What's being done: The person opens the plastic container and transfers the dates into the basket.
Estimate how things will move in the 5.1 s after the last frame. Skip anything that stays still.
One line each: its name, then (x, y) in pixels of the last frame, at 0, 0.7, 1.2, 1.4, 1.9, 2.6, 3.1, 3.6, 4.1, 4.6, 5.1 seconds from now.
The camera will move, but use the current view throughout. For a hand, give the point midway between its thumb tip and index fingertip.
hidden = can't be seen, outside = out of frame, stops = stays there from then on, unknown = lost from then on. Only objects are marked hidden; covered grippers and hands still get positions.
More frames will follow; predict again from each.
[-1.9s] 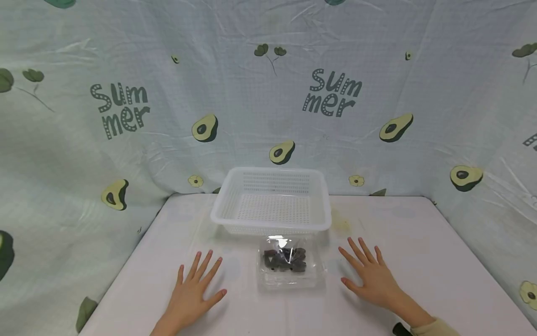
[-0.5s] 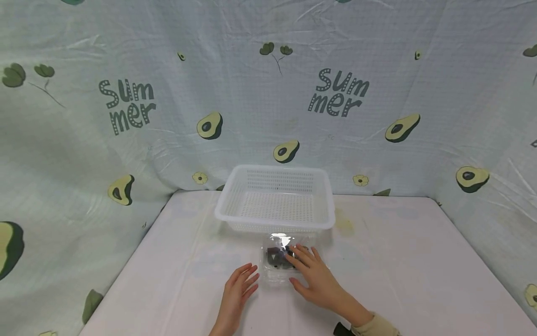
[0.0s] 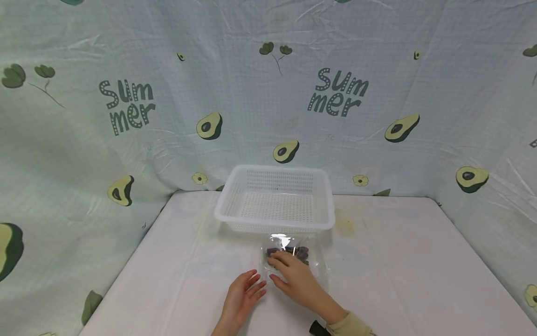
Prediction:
left hand: (251, 270) (258, 276) (258, 277) (258, 277) (259, 276) (261, 276) (260, 269) stops
right hand: (264, 268) (259, 279) (261, 279) (264, 276) (261, 277) (303, 276) (322, 279) (318, 279) (321, 275) stops

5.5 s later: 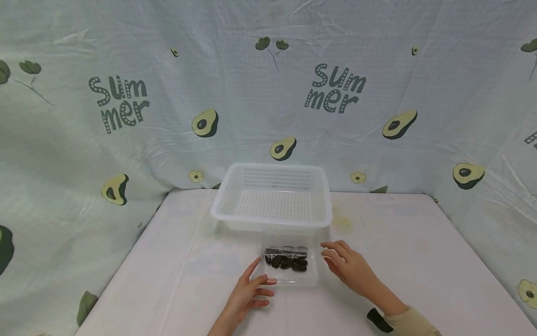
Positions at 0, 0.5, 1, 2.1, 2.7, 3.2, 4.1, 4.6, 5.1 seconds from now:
dark brown date: (300, 268) (300, 268) (300, 268) (299, 268) (298, 267) (297, 265) (325, 256) (351, 227) (335, 198)
right hand: (320, 256) (323, 240) (313, 249) (297, 270) (294, 268) (294, 264) (323, 256) (348, 227) (332, 200)

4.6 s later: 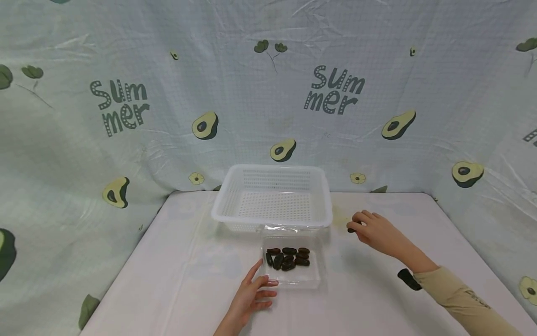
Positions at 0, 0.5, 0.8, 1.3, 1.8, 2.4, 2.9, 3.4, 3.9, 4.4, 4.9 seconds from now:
dark brown date: (351, 230) (335, 200) (317, 191) (298, 180) (293, 175) (276, 198) stops
right hand: (347, 229) (332, 202) (315, 192) (296, 181) (290, 174) (293, 179) (306, 195) (318, 215) (316, 242) (299, 258) (288, 263)

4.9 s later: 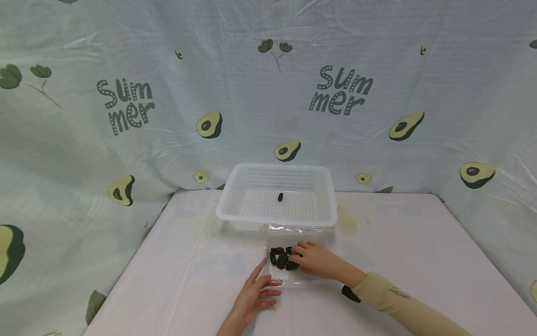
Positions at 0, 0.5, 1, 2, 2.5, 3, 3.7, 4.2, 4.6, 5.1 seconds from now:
dark brown date: (292, 266) (289, 267) (289, 268) (302, 266) (330, 256) (343, 216) (312, 185) (302, 174) (297, 173) (282, 209)
right hand: (291, 264) (287, 266) (286, 268) (300, 265) (328, 256) (340, 218) (308, 188) (299, 175) (294, 172) (292, 172)

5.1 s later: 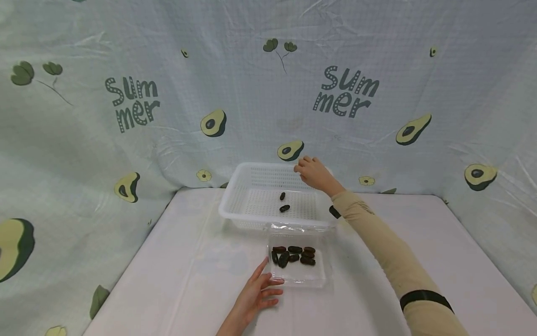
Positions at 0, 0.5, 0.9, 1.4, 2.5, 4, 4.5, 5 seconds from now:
dark brown date: (284, 260) (284, 260) (284, 260) (284, 260) (280, 264) (300, 265) (339, 247) (339, 212)
right hand: (295, 173) (299, 185) (306, 216) (303, 256) (278, 268) (298, 265) (335, 247) (336, 215)

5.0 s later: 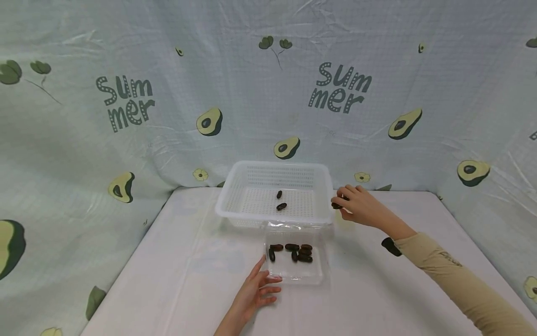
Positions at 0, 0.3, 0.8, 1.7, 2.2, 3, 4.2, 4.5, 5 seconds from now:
dark brown date: (337, 203) (321, 194) (306, 184) (294, 177) (296, 199) stops
right hand: (334, 207) (317, 197) (303, 186) (290, 176) (290, 175) (317, 205) (287, 258) (283, 257) (282, 255)

